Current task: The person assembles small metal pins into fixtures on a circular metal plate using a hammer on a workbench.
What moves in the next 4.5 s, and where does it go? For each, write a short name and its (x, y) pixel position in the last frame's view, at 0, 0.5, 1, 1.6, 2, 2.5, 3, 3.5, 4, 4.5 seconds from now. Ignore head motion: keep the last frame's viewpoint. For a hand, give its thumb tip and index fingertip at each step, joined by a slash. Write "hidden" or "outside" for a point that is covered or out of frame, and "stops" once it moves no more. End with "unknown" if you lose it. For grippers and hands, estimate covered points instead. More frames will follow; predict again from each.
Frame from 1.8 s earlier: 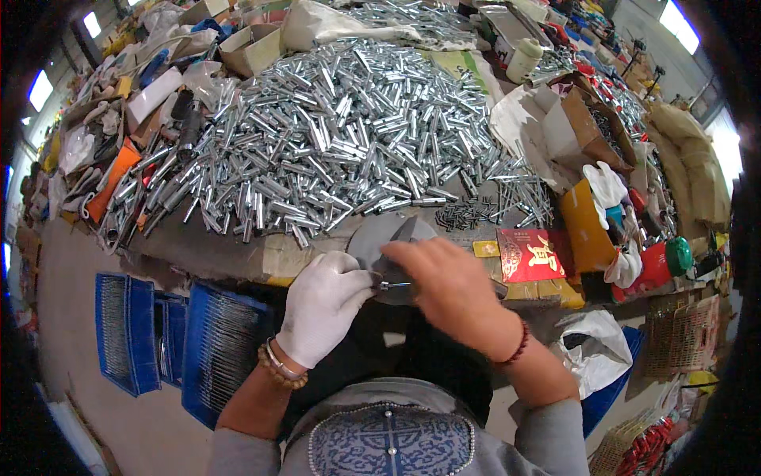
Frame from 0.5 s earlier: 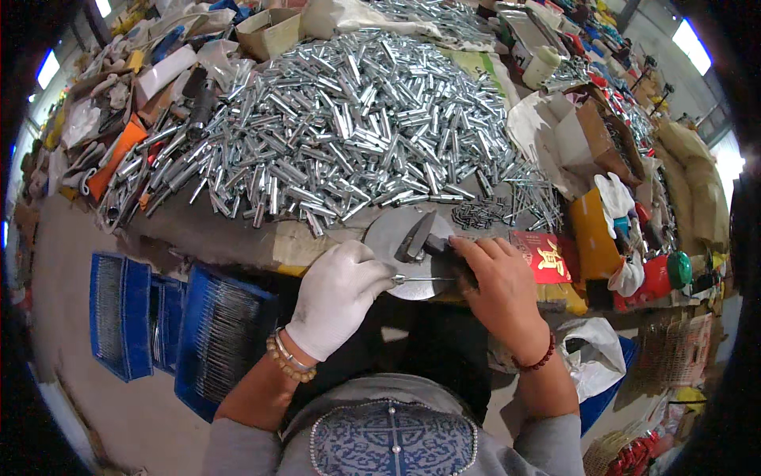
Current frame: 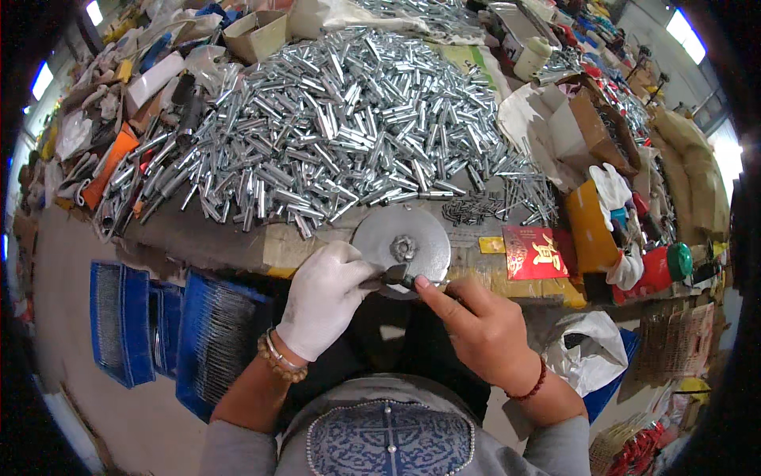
hammer with dark handle: (416, 283) (434, 253) stops
silver socket with hinged rod: (383, 281) (391, 283) (385, 299) (252, 362) hidden hidden hidden hidden hidden hidden
silver metal socket tube: hidden hidden hidden hidden hidden hidden hidden hidden (399, 261) (377, 278)
thin metal rod: hidden hidden hidden hidden hidden hidden hidden hidden (455, 264) (409, 280)
left hand: (370, 284)/(373, 273) (372, 288)/(373, 276) (378, 307)/(361, 267) (231, 350)/(219, 342) (210, 366)/(203, 364) (188, 292)/(178, 284) (252, 212)/(238, 199) (303, 259)/(305, 252) (390, 280)/(393, 270) (370, 285)/(370, 273)
right hand: (453, 317)/(419, 280) (438, 314)/(435, 291) (399, 354)/(397, 336) (435, 291)/(431, 261) (435, 286)/(436, 257) (423, 315)/(414, 289) (436, 331)/(427, 301) (513, 216)/(510, 206) (451, 278)/(461, 259) (432, 293)/(431, 286)

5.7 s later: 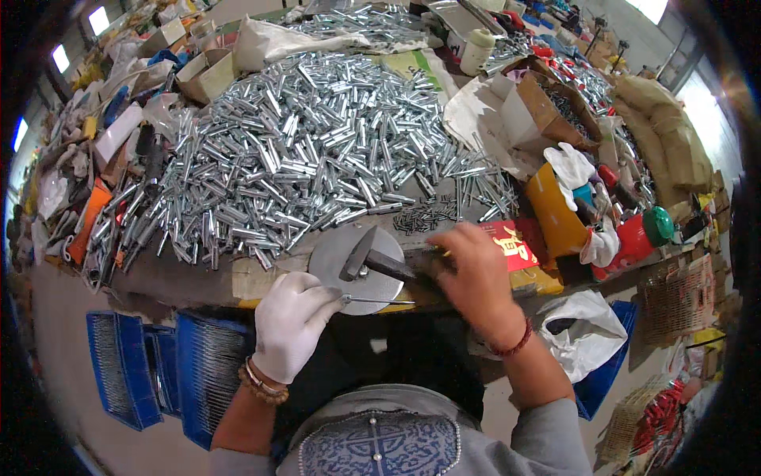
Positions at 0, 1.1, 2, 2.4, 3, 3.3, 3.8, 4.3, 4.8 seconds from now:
hammer with dark handle: (392, 267) (392, 267) (392, 267) (392, 267) (395, 274) (380, 286) (382, 291) (395, 264) (395, 264)
thin metal rod: (383, 301) hidden hidden hidden (385, 293) (373, 294) (374, 300) (375, 305) (365, 339)
left hand: (335, 304)/(333, 296) (340, 305)/(337, 294) (335, 303)/(334, 292) (333, 303)/(332, 293) (342, 302)/(338, 294) (338, 305)/(336, 295) (339, 306)/(333, 296) (336, 306)/(336, 295) (343, 320)/(326, 285)
right hand: (433, 266)/(432, 246) (377, 304)/(362, 287) (373, 300)/(361, 288) (371, 301)/(355, 287) (430, 301)/(399, 265) (426, 313)/(387, 283) (428, 316)/(389, 288) (412, 323)/(395, 300) (375, 367)/(369, 345)

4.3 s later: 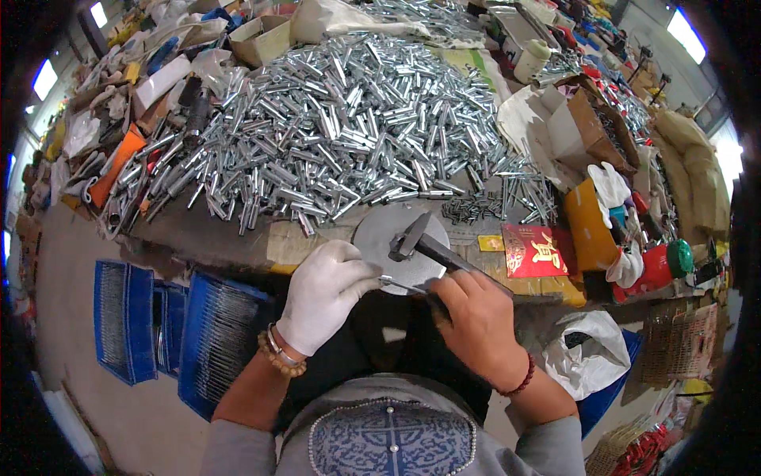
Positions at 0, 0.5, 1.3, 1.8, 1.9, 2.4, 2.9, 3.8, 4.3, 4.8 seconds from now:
thin metal rod: (410, 288) (392, 321) hidden hidden hidden hidden hidden hidden hidden hidden
silver metal socket tube: hidden hidden hidden hidden hidden hidden (292, 241) (376, 274) stops
left hand: (371, 284)/(372, 273) (375, 299)/(361, 262) (219, 372)/(211, 370) (195, 360)/(191, 359) (184, 344)/(178, 341) (252, 228)/(236, 210) (291, 252)/(287, 236) (374, 282)/(370, 269) stops
right hand: (442, 311)/(431, 286) (398, 352)/(395, 329) (470, 256)/(464, 231) (473, 263)/(467, 242) (458, 268)/(450, 250) (442, 310)/(433, 287) (515, 220)/(509, 203) (434, 293)/(423, 275) (423, 292)/(415, 278) (420, 290)/(407, 274)

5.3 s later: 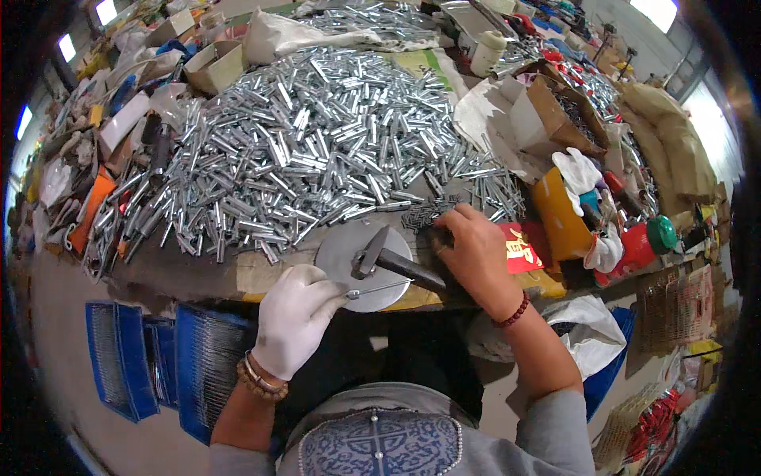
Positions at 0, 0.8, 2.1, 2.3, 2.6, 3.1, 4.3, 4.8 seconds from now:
hammer with dark handle: (404, 267) (404, 267) (387, 287) (416, 276) (397, 273) (395, 262) stops
thin metal rod: (384, 288) hidden hidden (390, 287) (385, 287) (374, 312) hidden hidden
left hand: (339, 300)/(338, 290) (343, 302)/(343, 290) (342, 303)/(338, 295) (343, 302)/(336, 294) (342, 303)/(339, 295) (331, 295)/(331, 280) (213, 403)/(207, 403) (195, 389)/(191, 387)
right hand: (439, 241)/(443, 226) (379, 302)/(372, 278) (428, 313)/(390, 283) (442, 305)/(416, 270) (434, 308)/(402, 264) (401, 333)/(394, 310) (425, 277)/(421, 236) (435, 288)/(430, 255)

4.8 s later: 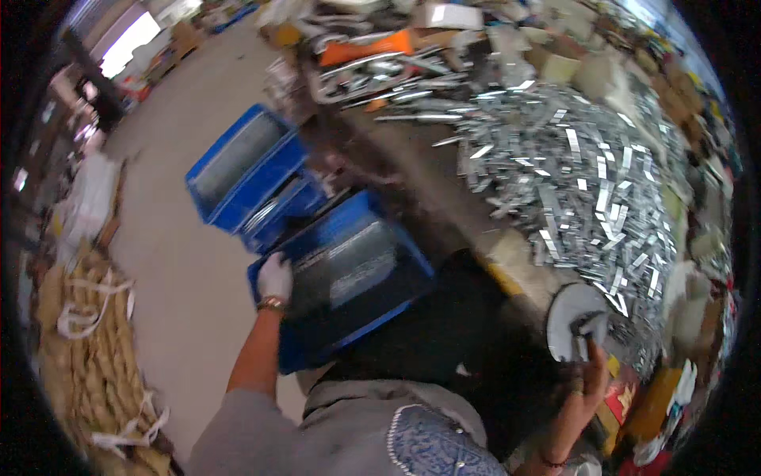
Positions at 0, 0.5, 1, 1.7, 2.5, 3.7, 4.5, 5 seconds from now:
silver metal socket tube: hidden hidden (485, 213) (536, 325) (539, 326) (540, 329) (543, 325) (538, 329)
thin metal rod: hidden hidden (623, 355) (568, 345) (547, 338) (557, 343) hidden hidden
left hand: (288, 258)/(283, 253) (484, 216)/(483, 188) (490, 218)/(491, 186) (529, 327)/(537, 319) (530, 327)/(536, 318) (531, 327)/(535, 321) (524, 318)/(535, 315) (526, 320)/(536, 315)
right hand: (569, 373)/(585, 348) (548, 380)/(564, 355) (617, 363)/(629, 350) (571, 366)/(584, 349) (549, 360)/(556, 343) (569, 355)/(579, 337) (555, 348)/(560, 337) (555, 347)/(560, 335)

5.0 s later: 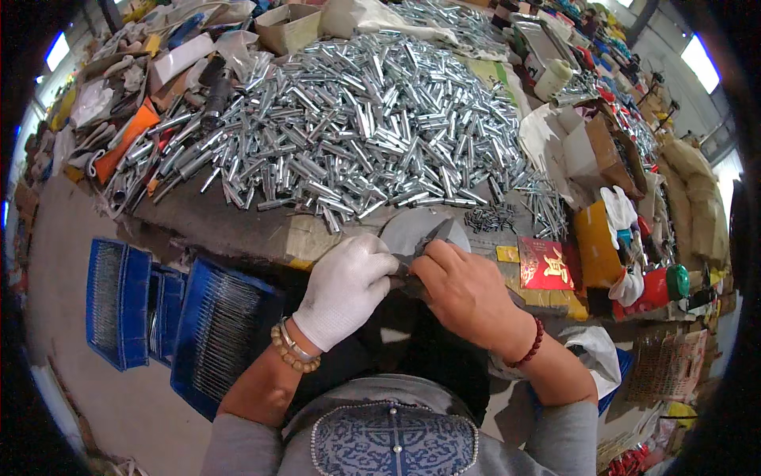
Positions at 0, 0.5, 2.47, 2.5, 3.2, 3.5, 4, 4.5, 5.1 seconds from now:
hammer with dark handle: (441, 236) (441, 236) (441, 236) (441, 236) (441, 236) (441, 236) (457, 268) (445, 277) (486, 279)
right hand: (425, 287)/(421, 273) (425, 284)/(422, 273) (426, 289)/(423, 279) (425, 290)/(423, 280) (420, 296)/(417, 268) (461, 290)/(468, 248) (482, 313)/(465, 273) (482, 316)/(460, 279) (498, 313)/(502, 275)

